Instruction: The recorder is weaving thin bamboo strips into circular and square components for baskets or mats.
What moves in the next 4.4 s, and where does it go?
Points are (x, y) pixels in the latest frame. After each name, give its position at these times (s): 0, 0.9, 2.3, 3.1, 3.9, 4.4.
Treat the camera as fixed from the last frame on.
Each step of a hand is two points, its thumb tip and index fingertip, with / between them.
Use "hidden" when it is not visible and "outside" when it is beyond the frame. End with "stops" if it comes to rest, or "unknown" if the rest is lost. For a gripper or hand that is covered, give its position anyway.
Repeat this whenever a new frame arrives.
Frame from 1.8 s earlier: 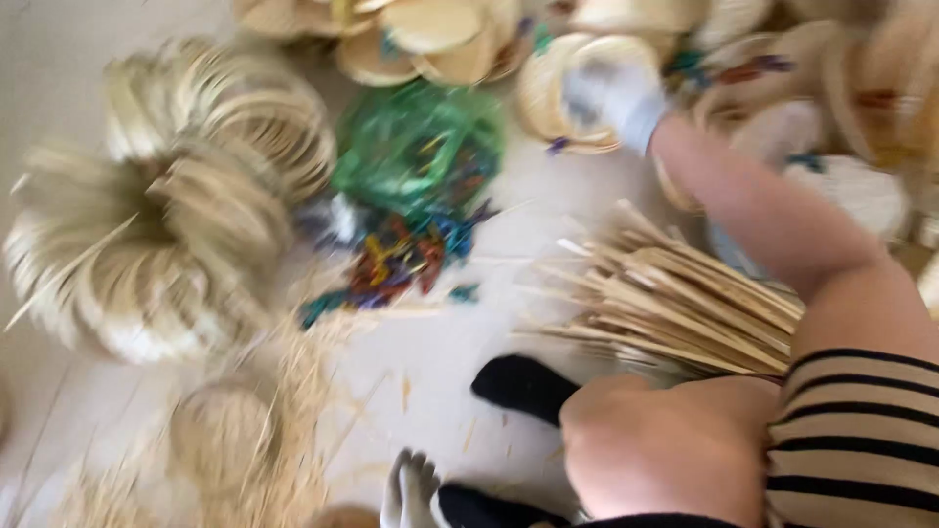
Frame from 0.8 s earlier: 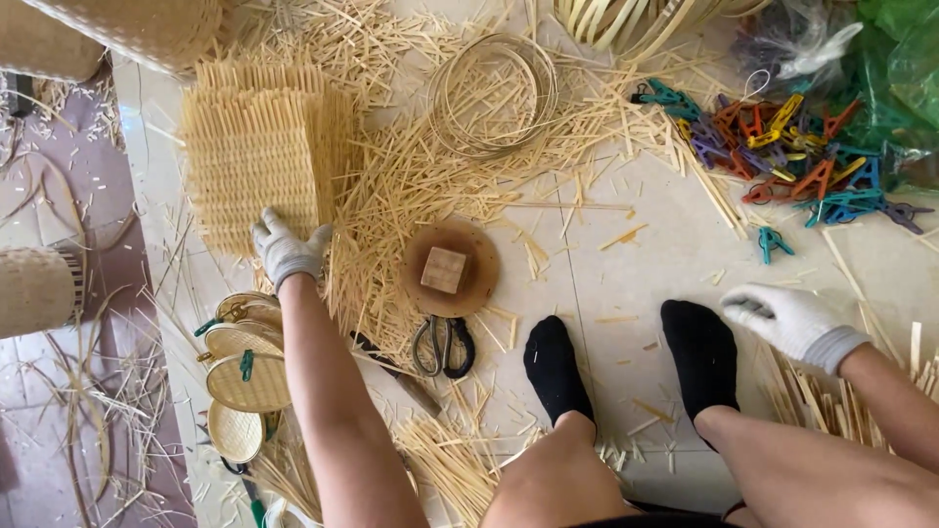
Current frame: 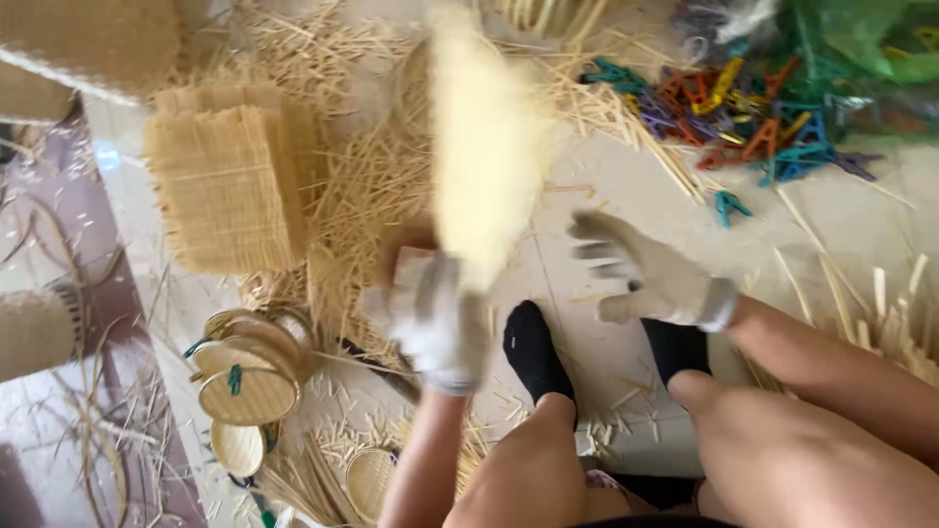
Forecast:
square woven bamboo mat: (484, 154) (566, 233) (572, 269) (567, 263) (571, 257) (574, 213)
round wooden mold with block handle: (414, 258) (414, 258) (569, 269) (571, 266) (572, 268) (583, 242)
left hand: (443, 292)/(439, 263) (496, 295)/(493, 277) (578, 298)/(557, 245) (580, 298)/(555, 246) (577, 295)/(550, 250) (428, 274)/(415, 261)
right hand: (598, 299)/(587, 250) (648, 220)/(658, 187) (624, 260)/(628, 254) (624, 259)/(620, 261) (604, 254)/(595, 256) (622, 250)/(610, 236)

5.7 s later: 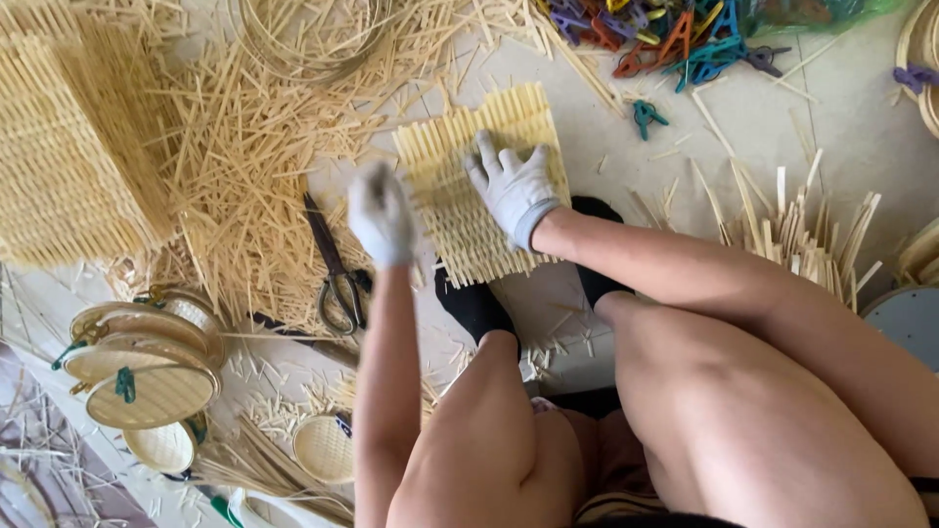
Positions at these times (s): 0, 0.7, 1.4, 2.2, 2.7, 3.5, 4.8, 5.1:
left hand: (401, 180)/(402, 167) (355, 162)/(359, 167) (294, 234)/(294, 229) (291, 400)/(287, 390) (297, 437)/(291, 424) (342, 387)/(306, 387) (452, 169)/(430, 135) (452, 162)/(433, 135)
right hand: (507, 228)/(466, 146) (512, 243)/(473, 159) (503, 247)/(461, 169) (517, 238)/(471, 152) (513, 222)/(468, 124) (504, 248)/(464, 148) (529, 199)/(476, 104) (527, 196)/(479, 104)

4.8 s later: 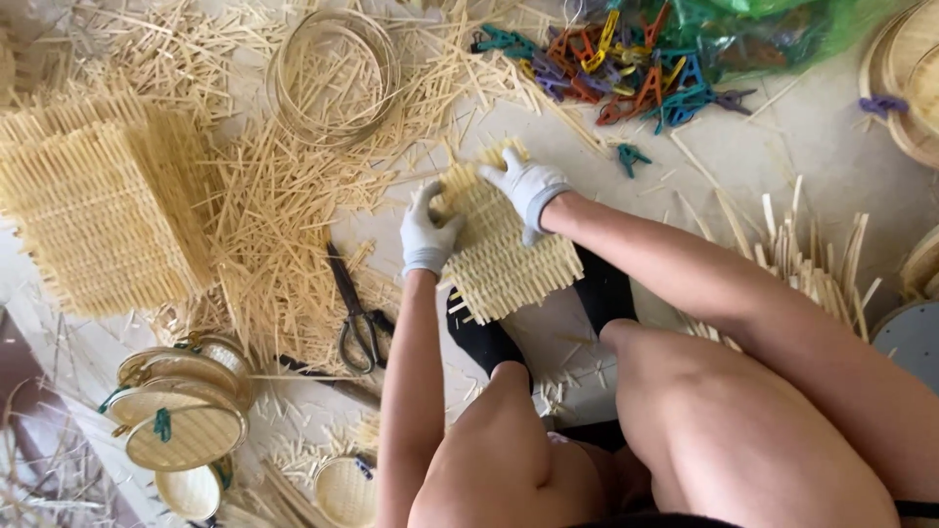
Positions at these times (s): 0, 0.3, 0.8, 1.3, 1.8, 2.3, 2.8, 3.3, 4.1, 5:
square woven bamboo mat: (502, 235) (500, 228) (498, 227) (501, 233) (496, 233) (486, 211) (482, 215) (484, 221) (485, 210) (487, 212)
left hand: (462, 222)/(442, 194) (461, 216)/(444, 193) (450, 217)/(421, 198) (456, 220)/(427, 203) (458, 223)/(429, 211) (492, 276)/(474, 217) (500, 304)/(485, 229) (496, 303)/(491, 234) (532, 294)/(499, 230) (523, 280)/(496, 229)
right hand: (533, 245)/(481, 165) (531, 242)/(483, 165) (526, 240)/(495, 155) (535, 242)/(490, 163) (533, 249)/(493, 169) (530, 253)/(510, 219) (540, 284)/(512, 218) (544, 283)/(516, 224) (527, 283)/(517, 217) (448, 218)/(446, 182)

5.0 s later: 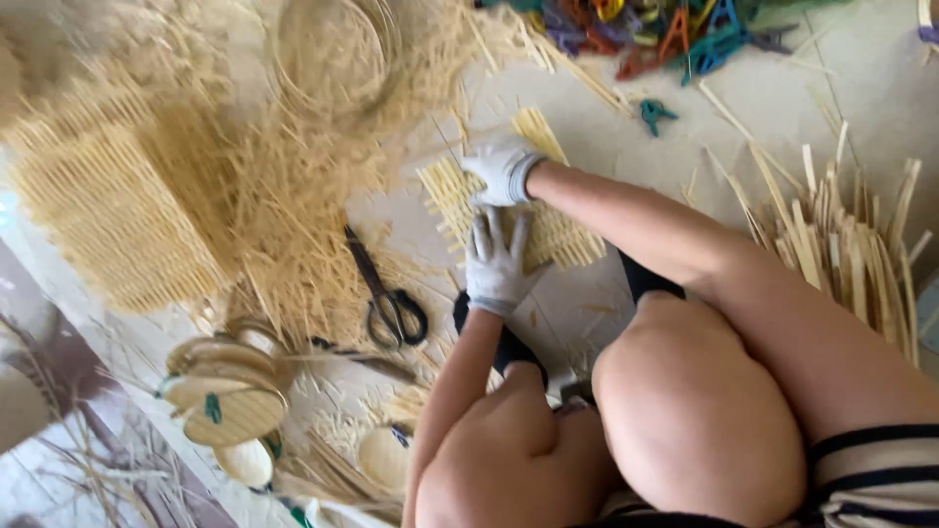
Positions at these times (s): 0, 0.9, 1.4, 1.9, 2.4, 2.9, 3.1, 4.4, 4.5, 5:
square woven bamboo mat: (511, 198) (508, 209) (517, 228) (500, 209) (501, 221) (503, 213) (503, 211) (504, 198) stops
thin bamboo ring: hidden hidden hidden hidden (330, 68) (229, 77) (173, 129) (507, 212) (506, 201) (508, 198)
left hand: (550, 266)/(521, 215) (493, 242)/(464, 232) (487, 249)/(467, 224) (470, 235)/(446, 233) (360, 141)/(347, 106) (293, 143)/(289, 121) (249, 190)/(206, 154) (452, 229)/(439, 212) (452, 220)/(439, 206) (455, 219)/(442, 204)
right hand: (471, 205)/(467, 168) (540, 210)/(566, 175) (552, 216)/(563, 193) (524, 224)/(500, 221) (521, 261)/(502, 230) (522, 256)/(505, 227) (521, 253)/(506, 225) (550, 171)/(551, 157) (550, 166)/(552, 154) (548, 163)/(546, 148)

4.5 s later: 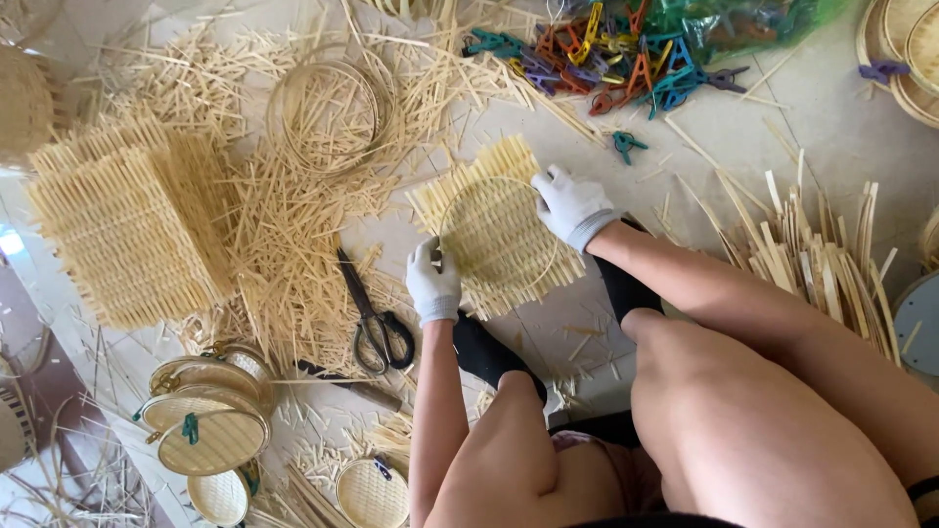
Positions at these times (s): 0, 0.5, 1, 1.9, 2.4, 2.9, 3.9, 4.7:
square woven bamboo mat: (496, 227) (499, 227) (503, 235) (513, 263) (511, 268) (512, 260) (515, 262) (519, 269)
thin bamboo ring: (499, 233) (502, 231) (505, 237) (521, 270) stops
left hand: (448, 251)/(436, 238) (451, 251)/(439, 237) (453, 254)/(436, 235) (473, 285)/(462, 267) (467, 290)/(460, 272) (468, 288)/(460, 272) (478, 234)/(483, 207) (479, 232)/(487, 211)
right hand: (540, 200)/(542, 189) (538, 198)/(537, 184) (542, 205)/(537, 189) (562, 238)/(559, 222) (558, 243)/(554, 227) (558, 239)/(555, 223) (528, 211)/(511, 207) (514, 212)/(500, 208)

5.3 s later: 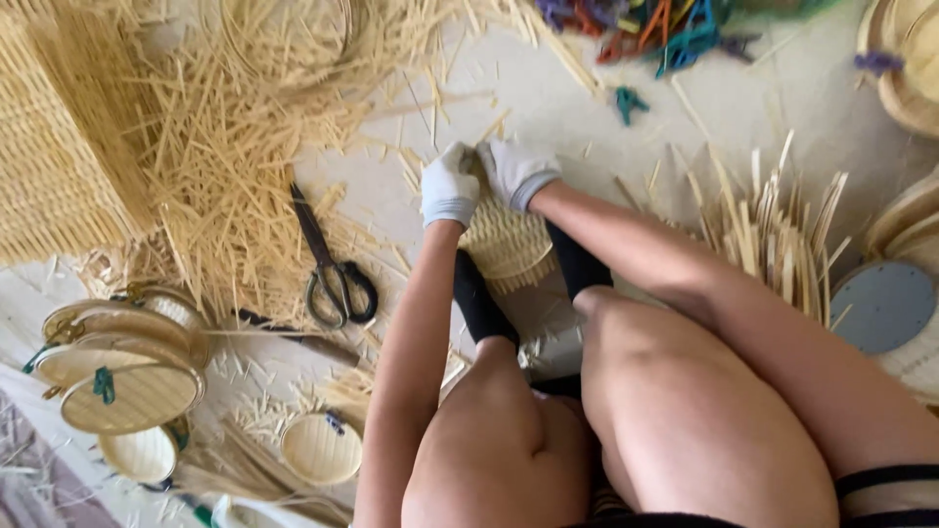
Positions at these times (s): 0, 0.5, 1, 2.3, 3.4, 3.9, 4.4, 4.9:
square woven bamboo mat: (502, 223) (496, 225) (490, 217) (498, 223) (493, 189) (507, 220) stops
thin bamboo ring: (502, 223) (500, 222) (492, 217) (498, 221) (499, 189) (507, 224) stops
left hand: (463, 164)/(470, 147) (451, 204)/(451, 180) (438, 198)/(439, 179) (401, 214)/(411, 226) (454, 216)/(455, 232) (472, 184)/(465, 169) (468, 187)/(474, 164) (468, 184)/(472, 174)
right hand: (477, 144)/(483, 153) (485, 148)/(498, 160) (452, 163)/(440, 148) (444, 177)/(436, 151) (480, 118)/(498, 145) (553, 192)/(548, 164) (511, 174)/(492, 161) (483, 169)/(494, 169)

